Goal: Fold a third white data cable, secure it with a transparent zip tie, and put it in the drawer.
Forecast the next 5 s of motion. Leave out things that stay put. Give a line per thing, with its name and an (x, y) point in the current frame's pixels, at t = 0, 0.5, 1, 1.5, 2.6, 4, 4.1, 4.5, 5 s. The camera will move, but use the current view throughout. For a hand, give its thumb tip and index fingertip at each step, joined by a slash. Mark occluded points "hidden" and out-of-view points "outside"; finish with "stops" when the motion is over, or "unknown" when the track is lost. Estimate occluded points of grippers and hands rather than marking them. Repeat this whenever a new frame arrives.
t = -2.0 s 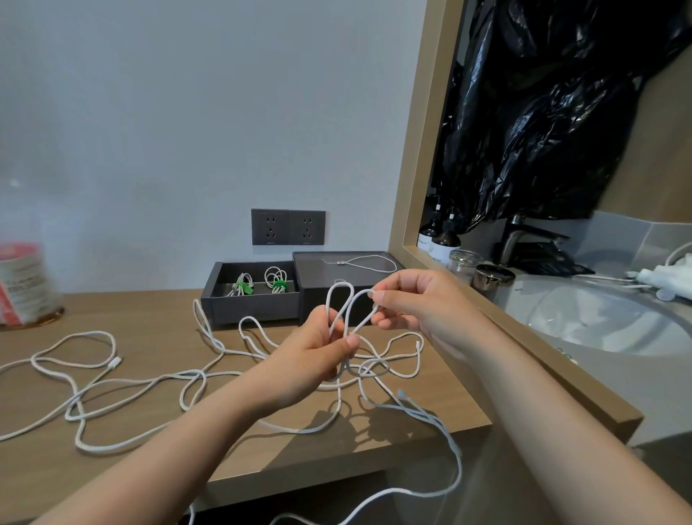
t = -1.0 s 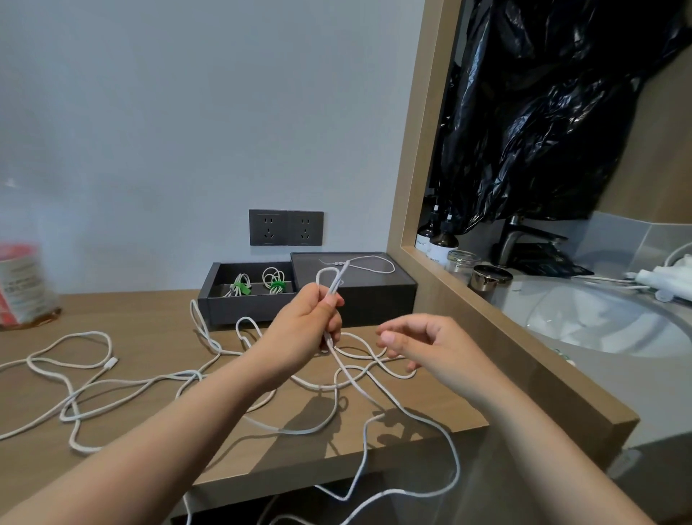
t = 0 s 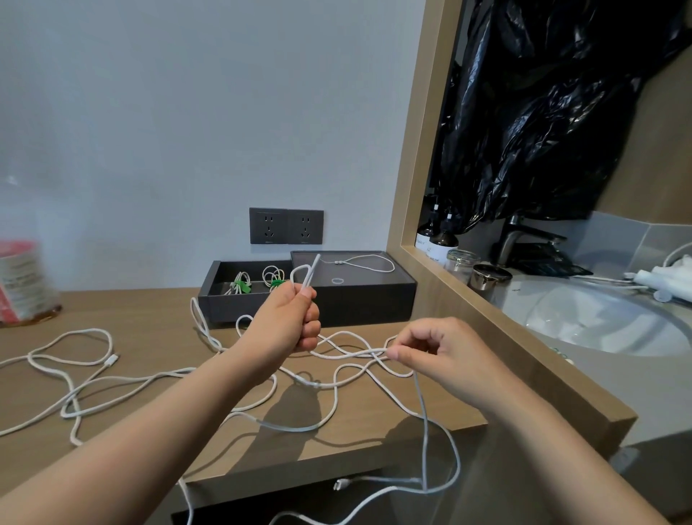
white data cable: (305, 292) (309, 290) (306, 306) (333, 312) (355, 335) (302, 315) (306, 315) (328, 326) (351, 340)
left hand: (311, 287)/(317, 301) (314, 286)/(317, 302) (311, 306)/(312, 322) (338, 311)/(343, 325) (365, 343)/(363, 357) (315, 308)/(317, 309) (319, 310)/(319, 313) (337, 342)/(341, 331) (366, 363)/(372, 349)
right hand: (384, 349)/(390, 363) (380, 345)/(397, 358) (379, 336)/(390, 349) (372, 300)/(374, 313) (370, 302)/(371, 312) (387, 363)/(391, 375) (386, 356)/(391, 370) (381, 329)/(378, 338) (376, 312)/(375, 314)

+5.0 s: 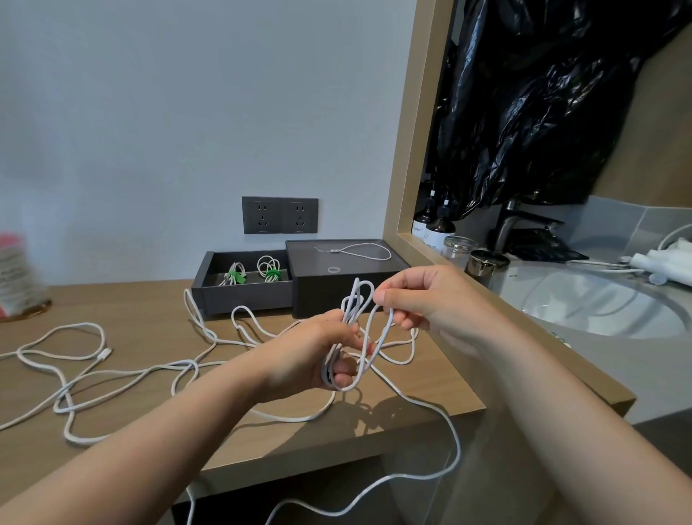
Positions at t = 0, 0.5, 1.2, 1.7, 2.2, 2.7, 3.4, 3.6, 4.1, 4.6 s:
white data cable: (348, 328) (353, 333) (350, 332) (362, 339) (373, 338) (384, 336) (367, 302) (356, 294) (330, 260) (301, 247)
left hand: (364, 351)/(370, 337) (378, 356)/(370, 344) (366, 347)/(363, 348) (373, 345)/(362, 366) (390, 341)/(387, 356) (404, 338)/(399, 356) (371, 306)/(365, 309) (354, 299)/(352, 291) (328, 265)/(328, 278) (300, 247)/(298, 262)
right hand: (374, 300)/(373, 301) (376, 305)/(377, 305) (373, 315)/(372, 293) (384, 324)/(371, 304) (373, 279)/(367, 307) (388, 272)/(407, 311) (376, 256)/(384, 286) (364, 257)/(370, 281) (334, 223)/(335, 246) (330, 271)/(328, 270)

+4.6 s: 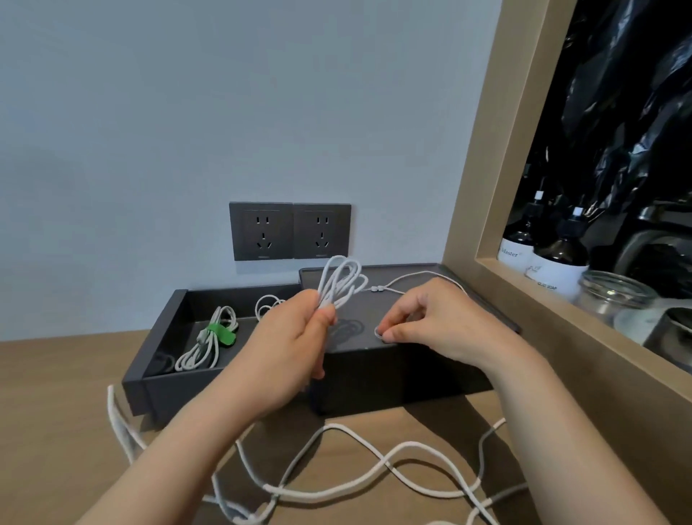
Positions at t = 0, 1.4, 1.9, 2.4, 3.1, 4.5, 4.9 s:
white data cable: (330, 299) (311, 284) (312, 284) (310, 284) (312, 290) (311, 293) (303, 291)
small transparent tie loop: (382, 333) (375, 273) (378, 258) (369, 336) (368, 336) (355, 288) (360, 290)
left hand: (329, 299)/(324, 327) (311, 287)/(321, 310) (310, 287)/(320, 312) (309, 290)/(316, 314) (310, 293)/(318, 317) (312, 296)/(314, 322) (304, 294)/(309, 318)
right hand: (379, 335)/(377, 334) (382, 261)/(374, 266) (386, 248)/(378, 253) (380, 260)/(362, 256) (362, 327)/(364, 331) (346, 300)/(348, 277) (355, 303)/(339, 271)

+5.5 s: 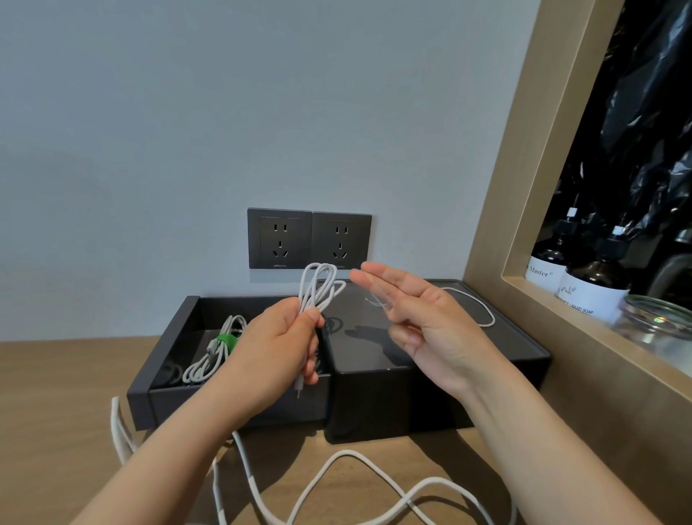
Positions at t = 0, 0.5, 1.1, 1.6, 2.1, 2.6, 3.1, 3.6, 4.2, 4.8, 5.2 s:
small transparent tie loop: (387, 302) (388, 306) (399, 309) (398, 325) (384, 320) (393, 328) (383, 336) (379, 344) (381, 329) (382, 312) (383, 312)
right hand: (378, 309)/(358, 272) (376, 309)/(364, 275) (384, 311)/(376, 278) (378, 326)/(414, 321) (369, 310)/(396, 342) (403, 327)/(398, 333) (377, 328)/(396, 332) (374, 336)/(373, 342) (384, 327)/(387, 338) (383, 309)/(386, 313) (381, 298)/(380, 333)

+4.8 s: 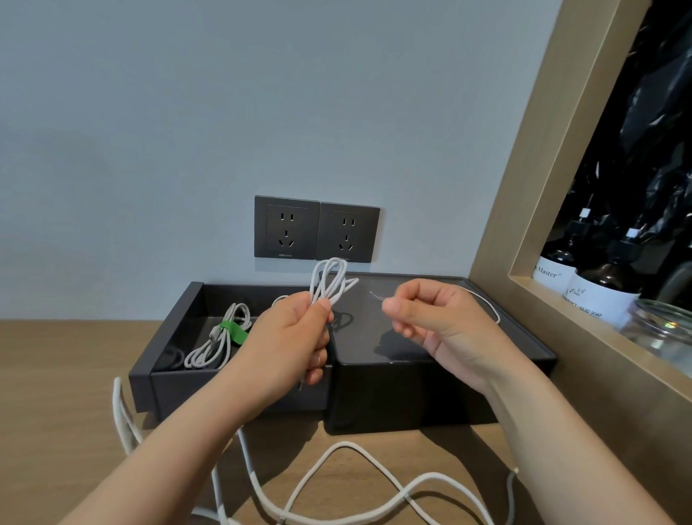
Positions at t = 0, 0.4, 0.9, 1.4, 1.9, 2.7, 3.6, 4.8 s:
white data cable: (324, 296) (325, 296) (328, 298) (343, 320) (356, 326) (356, 301) (351, 280) (361, 328)
small transparent tie loop: (388, 304) (389, 304) (389, 297) (376, 312) (374, 321) (396, 292) (370, 272) (388, 290)
left hand: (330, 297)/(334, 323) (329, 299)/(333, 325) (333, 303)/(334, 330) (341, 328)/(332, 354) (349, 330)/(331, 358) (370, 312)/(376, 277) (347, 282)/(363, 289) (356, 277)/(387, 283)
right hand: (388, 302)/(391, 306) (386, 291)/(384, 326) (383, 310)/(374, 276) (361, 339)/(358, 279) (362, 341)/(365, 322) (384, 309)/(376, 285) (382, 295)/(374, 278) (400, 277)/(379, 276)

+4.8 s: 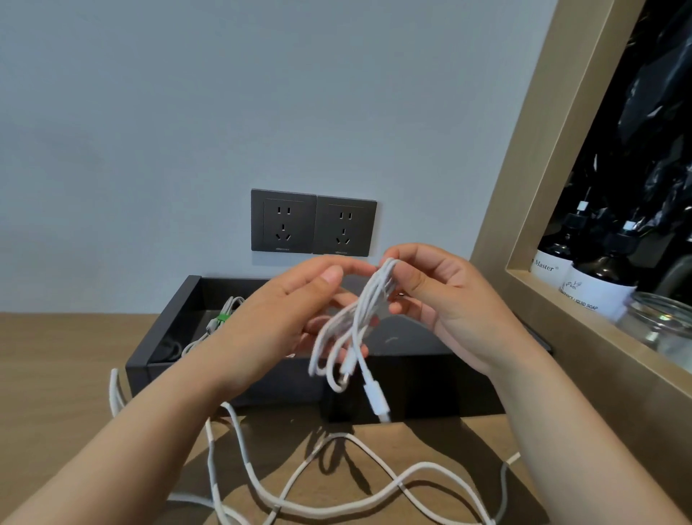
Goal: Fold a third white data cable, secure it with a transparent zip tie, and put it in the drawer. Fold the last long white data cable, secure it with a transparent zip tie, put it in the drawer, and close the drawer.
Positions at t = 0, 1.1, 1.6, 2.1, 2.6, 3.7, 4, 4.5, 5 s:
white data cable: (355, 319) (354, 319) (345, 288) (341, 294) (284, 284) (261, 328) (259, 323) (255, 315) (255, 315)
small transparent tie loop: (383, 281) (377, 287) (357, 279) (354, 291) (287, 279) hidden hidden hidden hidden
left hand: (350, 269)/(381, 275) (367, 320)/(371, 314) (345, 288)/(369, 288) (344, 293)/(357, 299) (286, 274)/(293, 278) (262, 318)/(259, 311) (289, 313)/(285, 310) (299, 383)/(303, 382) outside
right hand: (394, 268)/(373, 267) (381, 264)/(374, 266) (366, 278)/(362, 276) (369, 299)/(371, 304) (372, 298)/(363, 297) (365, 320)/(358, 322) (373, 318)/(367, 321) (460, 404)/(450, 408) outside

